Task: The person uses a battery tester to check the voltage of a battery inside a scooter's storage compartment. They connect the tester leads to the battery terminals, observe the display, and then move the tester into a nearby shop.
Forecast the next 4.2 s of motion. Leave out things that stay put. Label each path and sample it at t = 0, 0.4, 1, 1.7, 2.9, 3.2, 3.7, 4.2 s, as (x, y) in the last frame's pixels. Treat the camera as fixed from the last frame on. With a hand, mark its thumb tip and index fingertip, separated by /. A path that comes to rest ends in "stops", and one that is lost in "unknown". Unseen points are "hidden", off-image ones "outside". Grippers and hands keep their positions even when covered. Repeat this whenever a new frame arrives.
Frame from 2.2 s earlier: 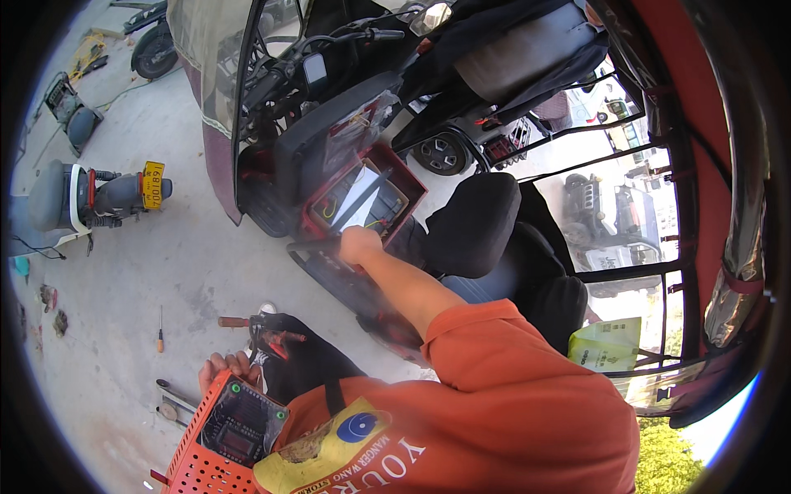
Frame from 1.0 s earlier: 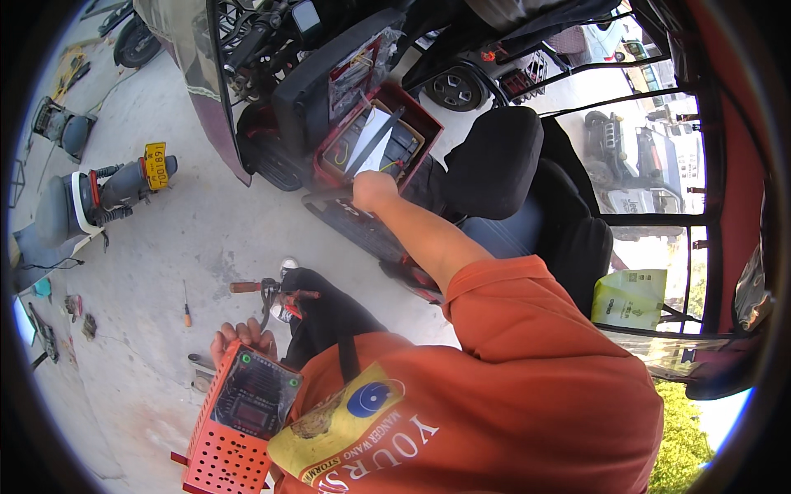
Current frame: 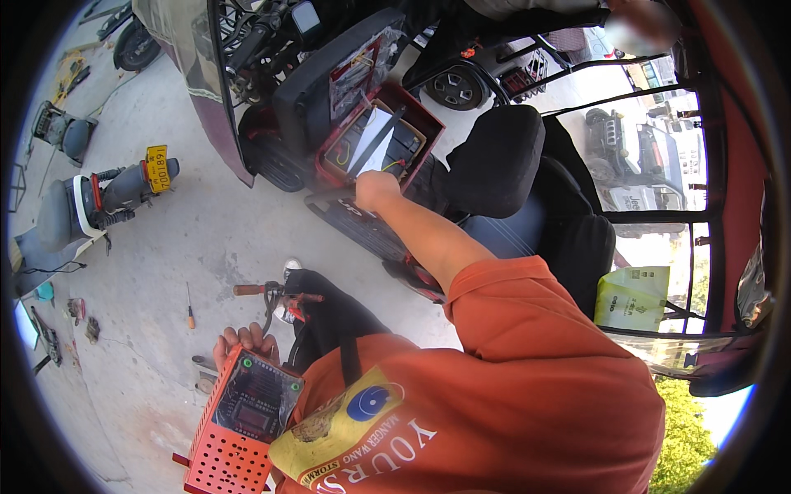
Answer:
orange battery tester with clamp leads: (242, 427) (243, 429) (241, 419) (254, 398) (247, 389) (247, 390) (250, 389) (239, 417)
left hand: (217, 331)/(233, 343) (217, 332)/(232, 344) (217, 327)/(232, 336) (218, 324)/(236, 334) (216, 314)/(234, 323) (214, 315)/(232, 324) (216, 316)/(233, 325) (210, 322)/(226, 334)

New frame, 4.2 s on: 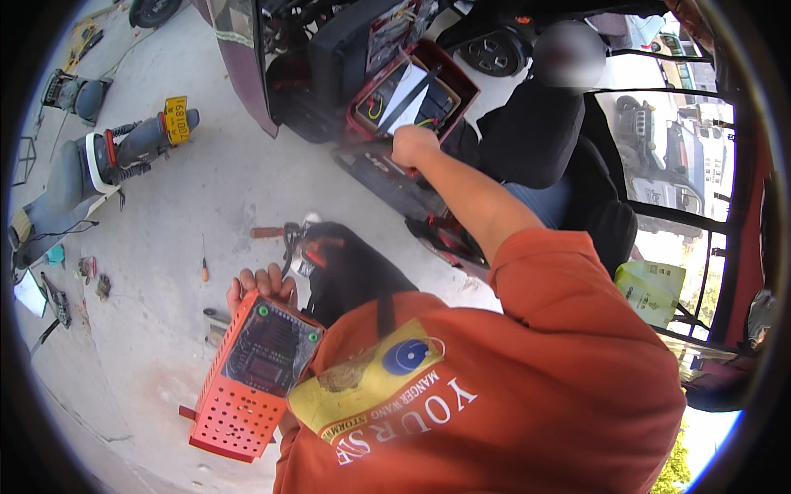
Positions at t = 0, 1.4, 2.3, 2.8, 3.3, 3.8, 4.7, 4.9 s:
orange battery tester with clamp leads: (256, 377) (247, 379) (238, 393) (242, 368) (264, 317) (281, 305) (278, 294) (276, 312)
left hand: (231, 274)/(249, 287) (228, 270)/(246, 287) (208, 280)/(228, 296) (223, 263)/(241, 277) (248, 227)/(262, 241) (261, 223)/(278, 233) (260, 216)/(278, 225) (250, 228)/(269, 236)
right hand: (401, 157)/(405, 151) (401, 154)/(403, 150) (403, 153)/(402, 151) (407, 121)/(415, 135) (407, 163)/(402, 155) (403, 165)/(399, 162) (405, 173)/(396, 165) (407, 173)/(398, 165)

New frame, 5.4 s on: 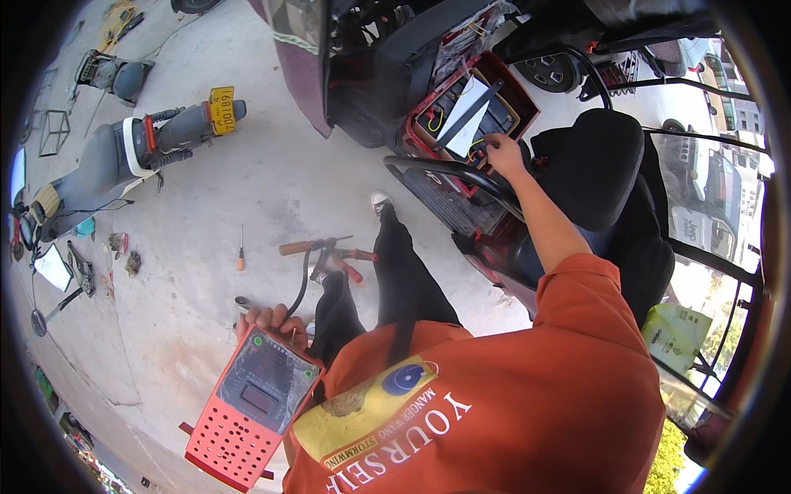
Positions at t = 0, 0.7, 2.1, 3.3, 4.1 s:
orange battery tester with clamp leads: (253, 409) (162, 422) hidden hidden hidden
left hand: (239, 313)/(249, 323) (142, 346)/(140, 336) unknown
right hand: (490, 149)/(486, 140) (314, 175)/(302, 176) unknown

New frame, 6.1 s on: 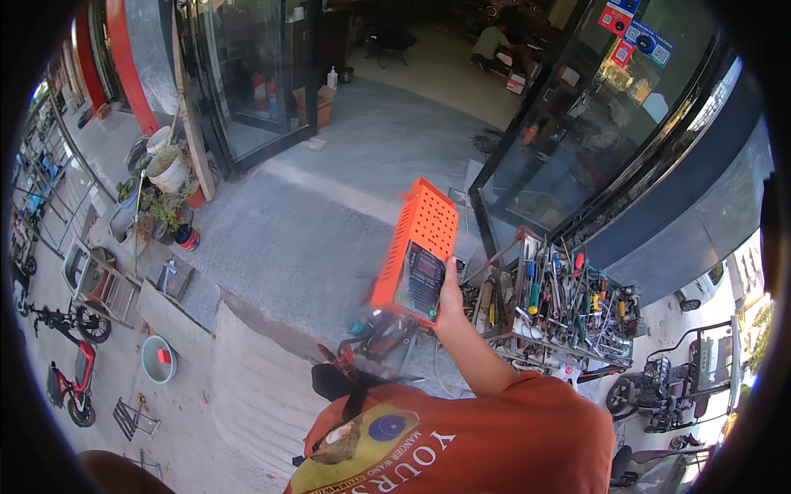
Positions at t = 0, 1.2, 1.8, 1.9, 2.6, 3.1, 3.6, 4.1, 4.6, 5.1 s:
orange battery tester with clamp leads: (418, 251) (407, 79) (428, 58) (434, 62) (454, 50) (455, 39) (442, 24) (441, 20) (444, 16) (458, 22)
right hand: (452, 257)/(421, 257) (426, 76)/(410, 89) (442, 56)/(430, 67) (445, 60)/(433, 72) (460, 50)/(447, 62) (461, 42)/(450, 48) (449, 28)/(441, 34) (449, 22)/(440, 26) (451, 18)/(444, 21) (457, 19)/(453, 22)

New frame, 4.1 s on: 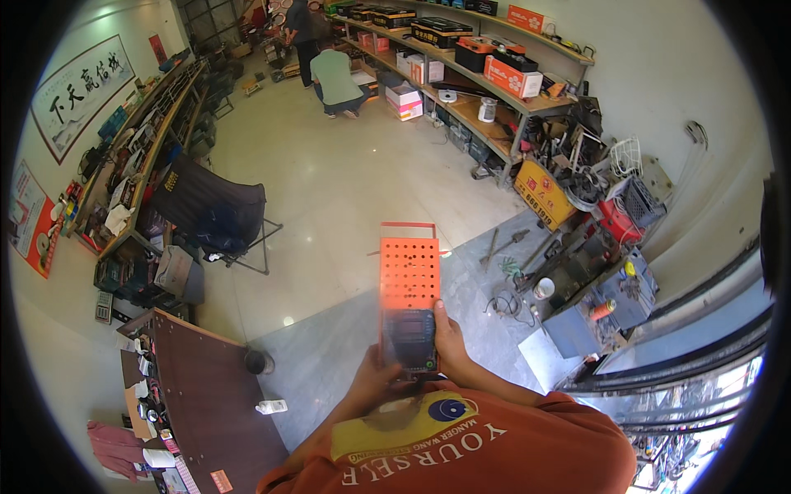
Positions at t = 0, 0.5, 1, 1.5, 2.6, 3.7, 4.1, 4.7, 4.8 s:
orange battery tester with clamp leads: (409, 303) (359, 224) (370, 174) (396, 145) (414, 160) (402, 215) (404, 199) (401, 127) (396, 122)
left hand: (403, 366)/(395, 347) (351, 254)/(356, 260) (345, 201)/(343, 203) (333, 166)/(334, 168) (357, 121)/(359, 124) (377, 131)/(382, 134) (366, 135)/(370, 139) (360, 116)/(363, 123) (359, 115)/(359, 124)
right hand: (441, 302)/(415, 314) (386, 219)/(369, 237) (374, 178)/(364, 185) (403, 144)/(394, 151) (415, 160)/(419, 162) (395, 219)/(406, 218) (405, 199)/(413, 199) (404, 126)/(401, 130) (400, 121)/(397, 126)

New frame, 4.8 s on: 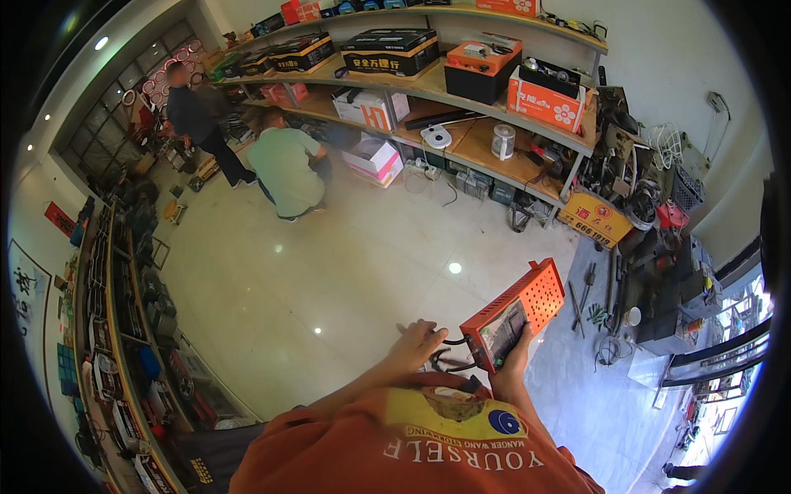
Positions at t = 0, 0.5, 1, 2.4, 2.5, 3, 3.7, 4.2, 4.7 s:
orange battery tester with clamp leads: (514, 316) (512, 324) (517, 326) (512, 332) (512, 332) (507, 328) (496, 325) (464, 315) (396, 318)
left hand: (440, 331)/(437, 335) (439, 342)/(438, 346) (442, 340)/(442, 346) (446, 350)/(454, 345) (442, 346)/(450, 338) (420, 336)/(420, 328) (422, 347)/(420, 353) (416, 352)/(419, 352) (404, 370)/(390, 367)
right hand: (532, 324)/(511, 314) (528, 330)/(506, 321) (533, 333)/(512, 324) (527, 335)/(503, 324) (525, 335)/(503, 326) (522, 334)/(502, 326) (512, 328)/(491, 323) (480, 318)/(458, 317) (419, 314)/(399, 329)

